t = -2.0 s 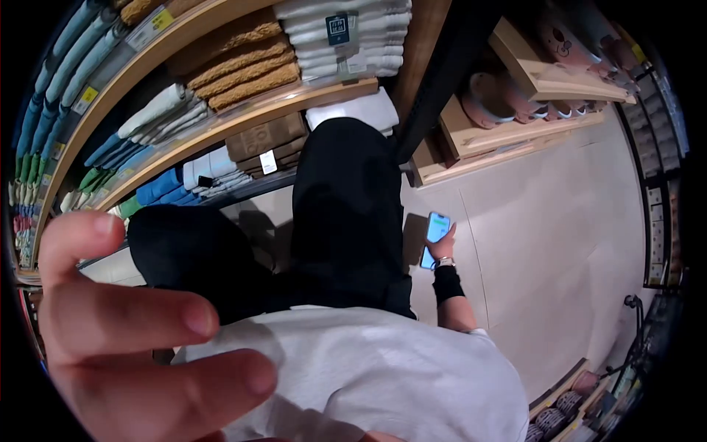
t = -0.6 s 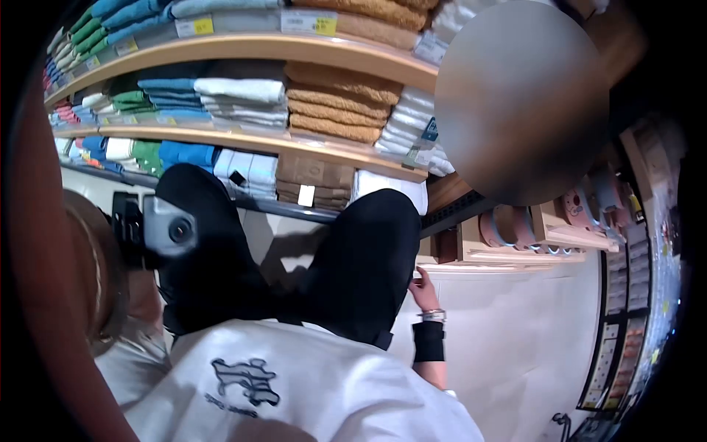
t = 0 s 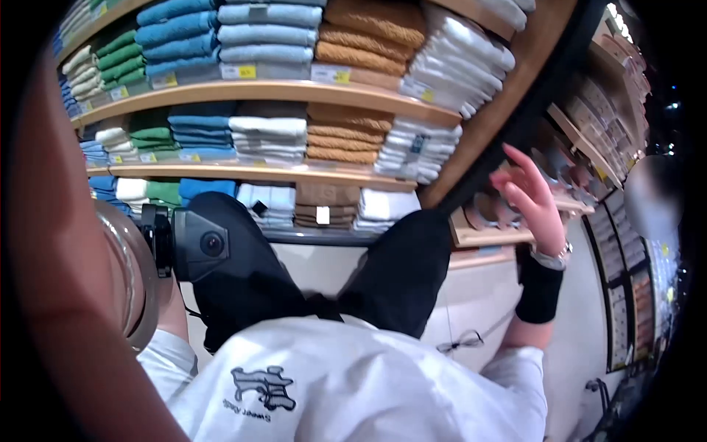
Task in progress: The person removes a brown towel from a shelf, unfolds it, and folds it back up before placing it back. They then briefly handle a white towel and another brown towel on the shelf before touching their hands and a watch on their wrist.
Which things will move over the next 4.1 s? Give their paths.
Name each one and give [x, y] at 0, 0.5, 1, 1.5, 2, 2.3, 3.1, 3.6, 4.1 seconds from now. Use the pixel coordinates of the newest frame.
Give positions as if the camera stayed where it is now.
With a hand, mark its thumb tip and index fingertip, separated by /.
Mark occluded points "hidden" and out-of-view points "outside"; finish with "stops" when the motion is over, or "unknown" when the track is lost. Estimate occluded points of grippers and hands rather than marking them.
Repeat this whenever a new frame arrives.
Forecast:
brown towel: [350, 115] [350, 115] [350, 115] [348, 125] [333, 217] [340, 250] [337, 242] stops
left hand: [338, 212]/[348, 165] [321, 143]/[324, 136] [321, 109]/[320, 117] [320, 109]/[322, 111] [297, 229]/[297, 216] [301, 280]/[301, 259] [324, 206]/[324, 207] [320, 202]/[319, 193] [322, 204]/[326, 190]
right hand: [507, 187]/[506, 150] [380, 135]/[373, 140] [382, 118]/[375, 121] [383, 116]/[374, 113] [372, 251]/[366, 248] [384, 290]/[378, 282] [367, 215]/[368, 205] [391, 193]/[391, 179] [376, 211]/[381, 213]

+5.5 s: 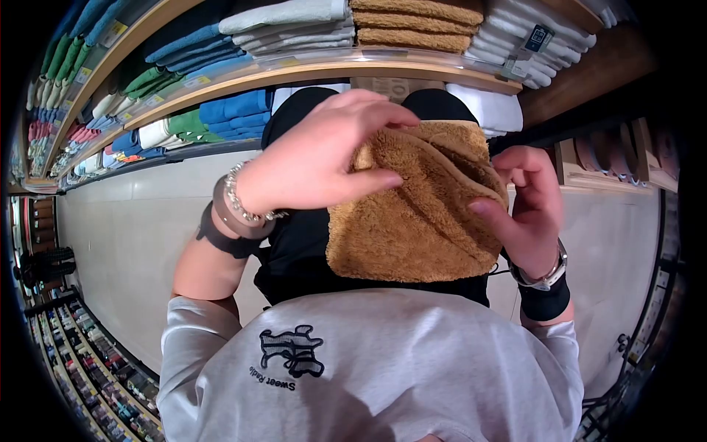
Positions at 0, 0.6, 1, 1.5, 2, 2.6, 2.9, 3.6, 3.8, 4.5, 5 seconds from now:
brown towel: [414, 203] [420, 226] [429, 203] [197, 209] hidden [397, 205] [391, 197] [385, 160] [385, 162] outside [388, 191]
left hand: [388, 174]/[412, 119] [457, 192]/[450, 164] [420, 185]/[408, 141] unknown
right hand: [472, 203]/[492, 160] [481, 187]/[498, 149] [477, 286]/[468, 235] [435, 259]/[434, 221] unknown

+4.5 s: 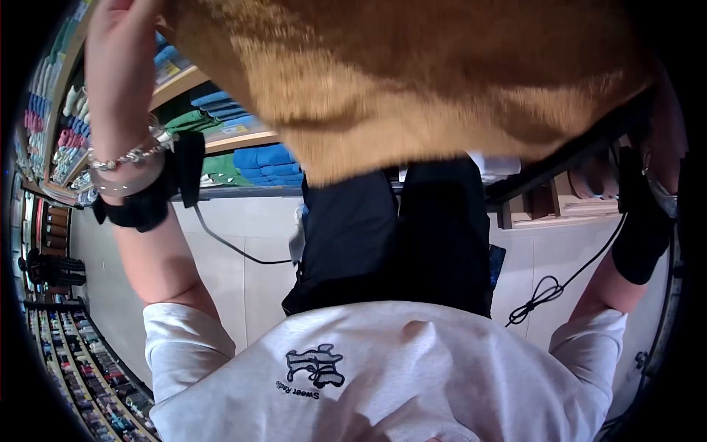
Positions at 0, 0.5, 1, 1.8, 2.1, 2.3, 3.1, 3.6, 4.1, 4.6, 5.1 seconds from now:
brown towel: [409, 83] [404, 231] [405, 252] [407, 258] [400, 250] [405, 244] [407, 253] [408, 257] [413, 252] [405, 241] [401, 230]
left hand: outside [302, 269]/[307, 268] [360, 300]/[366, 285] [366, 303]/[366, 293] [440, 308]/[444, 299] [450, 307]/[451, 296] [453, 309]/[456, 302] [456, 306]/[460, 302] [416, 290]/[429, 285] [277, 287]/[281, 288] [288, 362]/[301, 363]

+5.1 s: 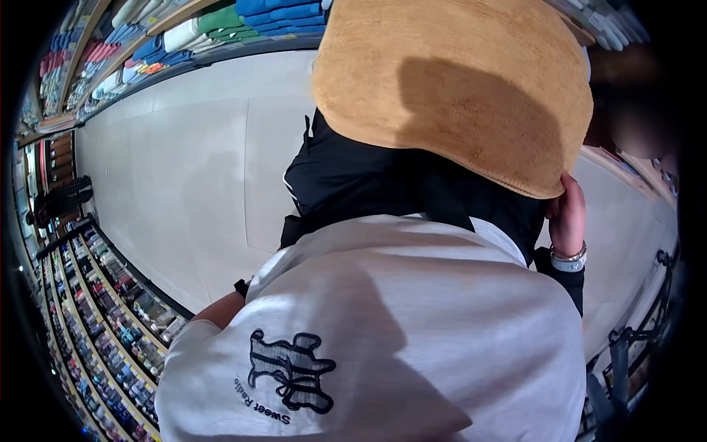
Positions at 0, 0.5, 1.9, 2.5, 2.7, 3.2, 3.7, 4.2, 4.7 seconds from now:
brown towel: [453, 83] [456, 85] [457, 80] [493, 22] outside outside [470, 34] [449, 100] [440, 102]
left hand: [282, 247]/[298, 249] [285, 256]/[300, 253] [333, 103]/[329, 122] outside outside outside [287, 52]/[296, 29] [321, 124]/[316, 93] [325, 145]/[307, 102]
right hand: [568, 173]/[555, 187] [567, 175]/[557, 188] [573, 174]/[561, 193] [660, 125]/[642, 119] unknown

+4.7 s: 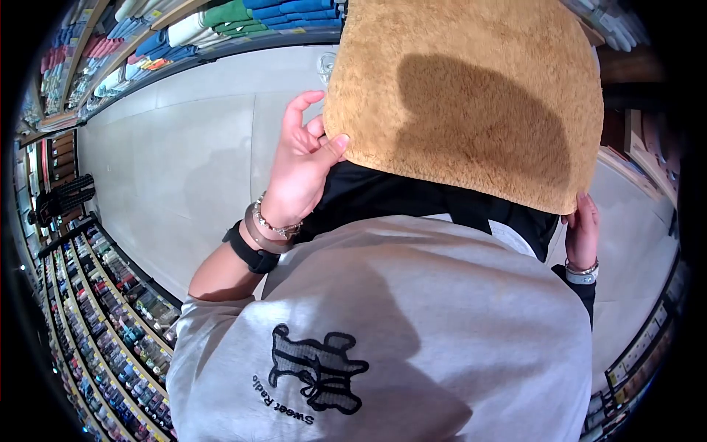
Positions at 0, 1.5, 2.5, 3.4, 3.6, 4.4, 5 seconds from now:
brown towel: [464, 97] [496, 54] [476, 51] [466, 59] [468, 57] [485, 6] outside
left hand: [348, 138]/[327, 92] outside outside outside outside outside unknown
right hand: [583, 192]/[574, 207] outside outside/[526, 10] [557, 18]/[538, 29] [563, 9]/[544, 19] outside unknown

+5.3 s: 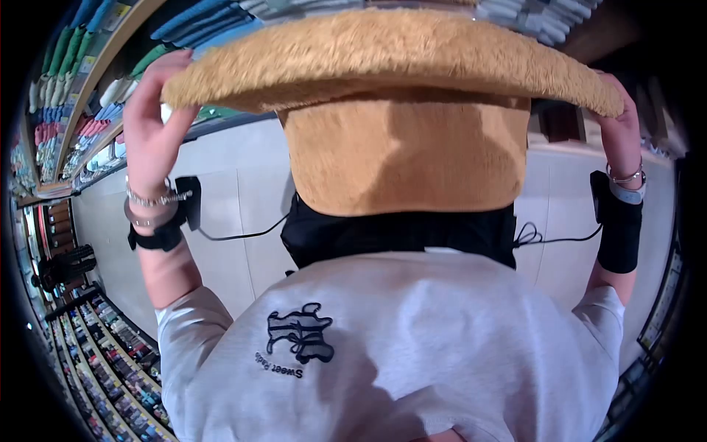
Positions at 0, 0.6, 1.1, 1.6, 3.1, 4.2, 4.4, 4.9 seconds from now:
brown towel: [403, 105] [410, 156] [416, 169] [404, 104] [409, 146] [401, 141] stops
left hand: [196, 97]/[193, 74] [289, 218]/[288, 199] [223, 138]/[223, 118] [199, 66]/[197, 48] [395, 195]/[409, 156] [346, 107]/[341, 66] [341, 109]/[334, 73] [308, 83]/[307, 68]
right hand: [588, 102]/[584, 76] [538, 196]/[536, 169] [596, 120]/[571, 94] [586, 43]/[563, 27] [411, 195]/[407, 147] [463, 91]/[461, 54] [476, 87]/[474, 56] [503, 70]/[505, 57]

